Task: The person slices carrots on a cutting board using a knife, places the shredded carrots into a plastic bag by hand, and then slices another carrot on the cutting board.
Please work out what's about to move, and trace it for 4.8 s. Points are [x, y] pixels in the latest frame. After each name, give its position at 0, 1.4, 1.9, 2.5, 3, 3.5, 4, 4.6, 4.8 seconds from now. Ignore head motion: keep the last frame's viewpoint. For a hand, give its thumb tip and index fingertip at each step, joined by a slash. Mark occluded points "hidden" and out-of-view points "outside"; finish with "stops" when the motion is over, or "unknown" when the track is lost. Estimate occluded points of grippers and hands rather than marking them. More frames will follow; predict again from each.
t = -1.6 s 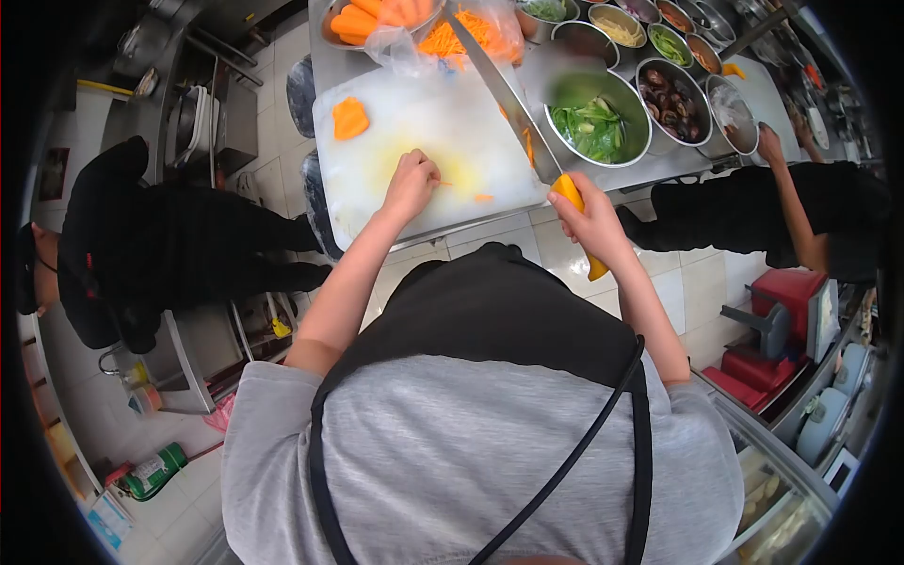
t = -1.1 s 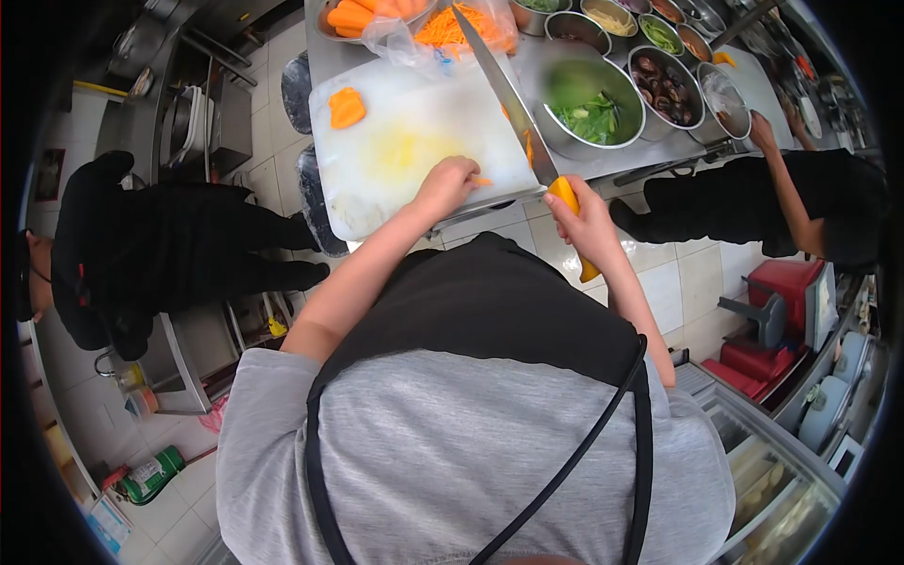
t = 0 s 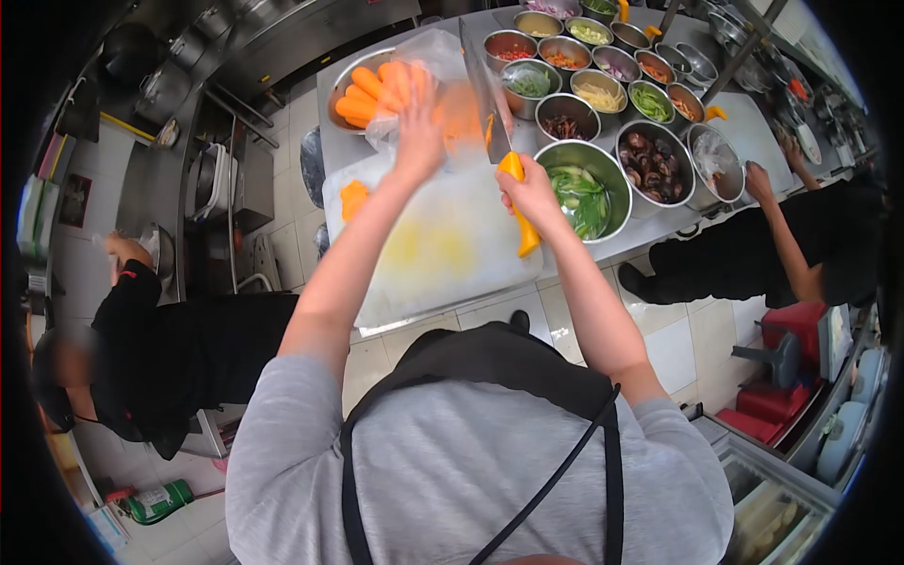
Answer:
large knife with yellow handle: [494, 130] [490, 231] [492, 252] [500, 265] [501, 268] [491, 273] [478, 273] [460, 252] [469, 267]
stack of carrot slices: [353, 206] [353, 206] [359, 202] [380, 210] [451, 258] [458, 259] [455, 263] [450, 264] [448, 264]
clear plastic bag of shredded carrot: [449, 102] [447, 134] stops
left hand: [432, 126]/[457, 88] [340, 201]/[333, 188] [356, 200]/[349, 180] [384, 214]/[376, 204] [432, 261]/[443, 247] [453, 265]/[461, 246] [452, 255]/[456, 249] stops
right hand: [498, 168]/[503, 168] [519, 283]/[525, 268] [520, 309]/[530, 289] [527, 318]/[537, 301] [528, 320]/[538, 303] [522, 324]/[531, 307] [502, 322]/[517, 311] [488, 296]/[501, 287] [492, 309]/[505, 298]

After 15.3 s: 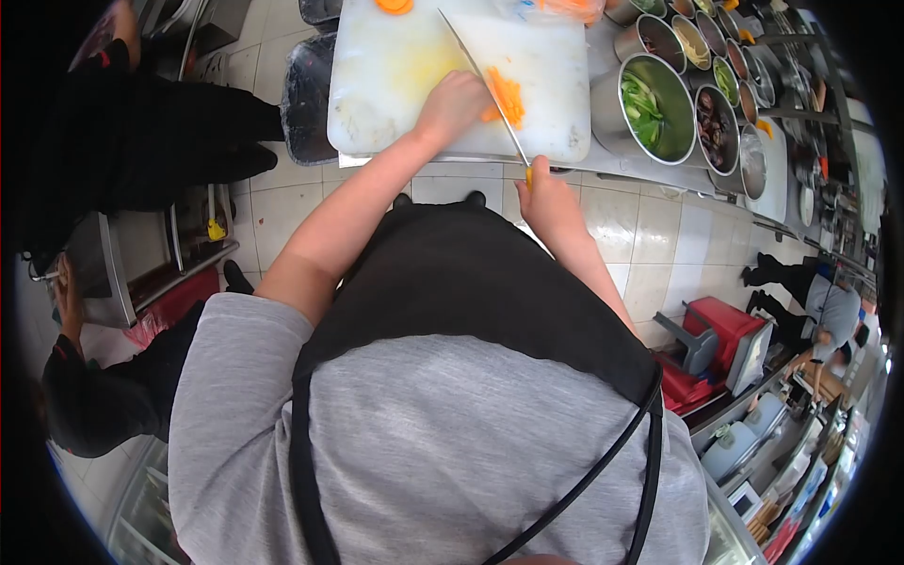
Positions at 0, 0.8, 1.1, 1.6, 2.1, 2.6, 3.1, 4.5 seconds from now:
large knife with yellow handle: [501, 113] [495, 99] [492, 99] [491, 96] [496, 108] [495, 116] [490, 110] [480, 99]
right hand: [523, 177]/[538, 169] [517, 163]/[532, 154] [512, 166]/[531, 156] [514, 161]/[532, 150] [521, 168]/[534, 160] [514, 177]/[533, 167] [517, 177]/[528, 169] [509, 159]/[517, 152]

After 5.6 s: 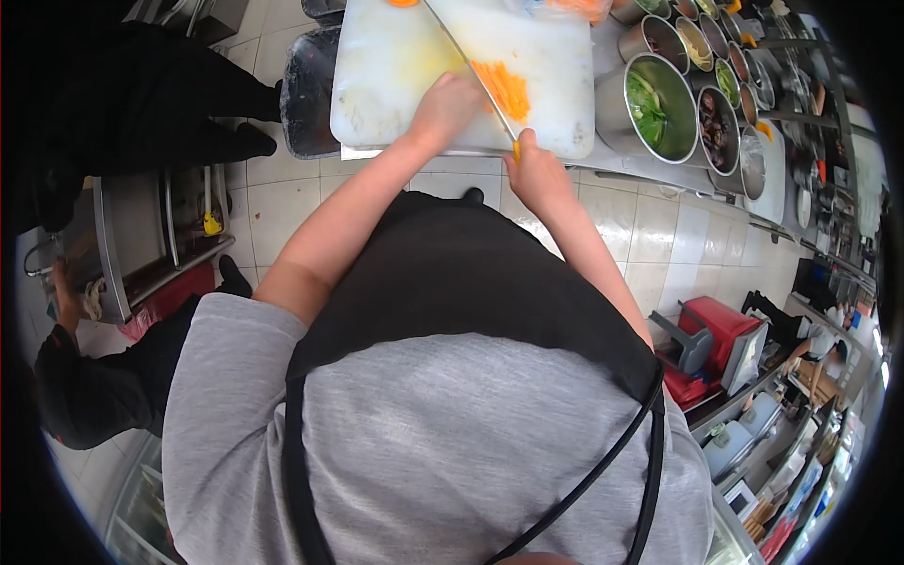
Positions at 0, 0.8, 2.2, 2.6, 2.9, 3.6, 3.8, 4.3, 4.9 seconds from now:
large knife with yellow handle: [487, 92] [488, 95] [550, 87] [584, 94] [599, 86] [649, 20] outside outside outside
stack of carrot slices: [503, 90] [501, 90] [520, 100] [519, 90] [522, 70] outside hidden hidden hidden
clear plastic bag of shredded carrot: [568, 6] [568, 6] [568, 6] [568, 6] [568, 6] [568, 6] [568, 6] outside outside
left hand: [475, 100]/[481, 96] [474, 99]/[476, 96] [498, 81]/[535, 72] [506, 83]/[517, 78] [512, 65]/[515, 55] outside unknown
right hand: [507, 155]/[526, 146] [511, 157]/[525, 151] [560, 165]/[582, 155] [580, 163]/[601, 158] [597, 160]/[615, 156] [647, 76]/[665, 71] [625, 30]/[650, 21] [620, 2]/outside [610, 7]/[620, 3]

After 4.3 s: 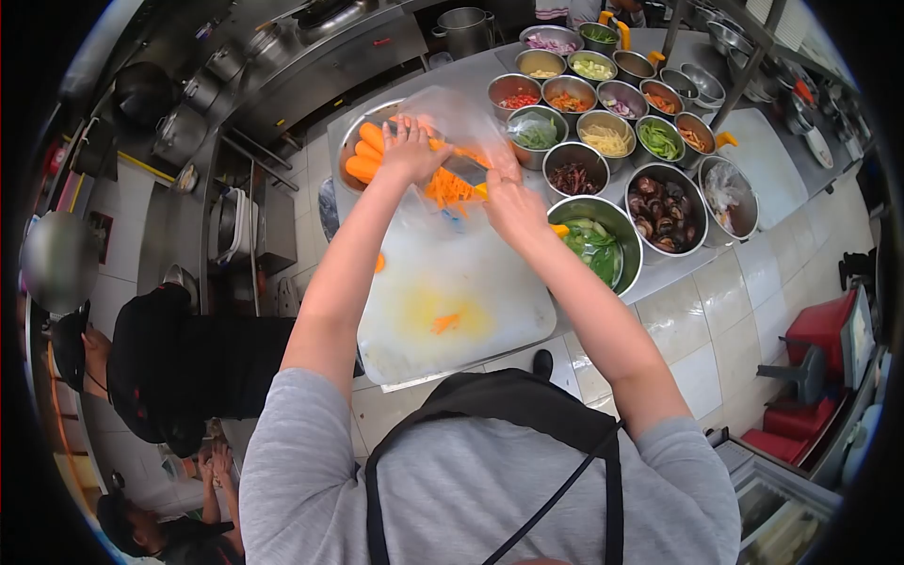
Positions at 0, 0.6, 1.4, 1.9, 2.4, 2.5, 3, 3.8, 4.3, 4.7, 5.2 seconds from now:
large knife with yellow handle: [469, 169] [464, 199] [526, 323] [537, 351] [542, 353] [543, 352] [539, 343] [538, 340] [534, 340] [529, 344] [508, 348]
small stack of carrot slices: [380, 261] [380, 261] [380, 261] [380, 261] [380, 261] [380, 261] [380, 261] [380, 261] [375, 258] [416, 292] [435, 322]
clear plastic bag of shredded carrot: [455, 155] [464, 165] [452, 175] [452, 175] [452, 175] [452, 175] [455, 161] stops
small bunch of carrot strips: [446, 323] [446, 323] [446, 318] [447, 314] [412, 144] hidden hidden hidden hidden hidden hidden
left hand: [453, 145]/[419, 119] [460, 111]/[444, 91] [441, 317]/[437, 312] [440, 311]/[438, 311] [426, 154]/[415, 149] [428, 144]/[419, 135] [461, 212]/[459, 208] [362, 235]/[348, 236] [378, 260]/[361, 244] [425, 298]/[412, 284] [436, 333]/[425, 304]
right hand: [485, 200]/[496, 178] [475, 218]/[486, 200] [562, 389]/[575, 371] [562, 409]/[576, 392] [566, 410]/[578, 392] [566, 408]/[579, 391] [565, 397]/[578, 380] [567, 398]/[579, 381] [562, 395]/[574, 377] [557, 396]/[569, 378] [533, 388]/[545, 367]

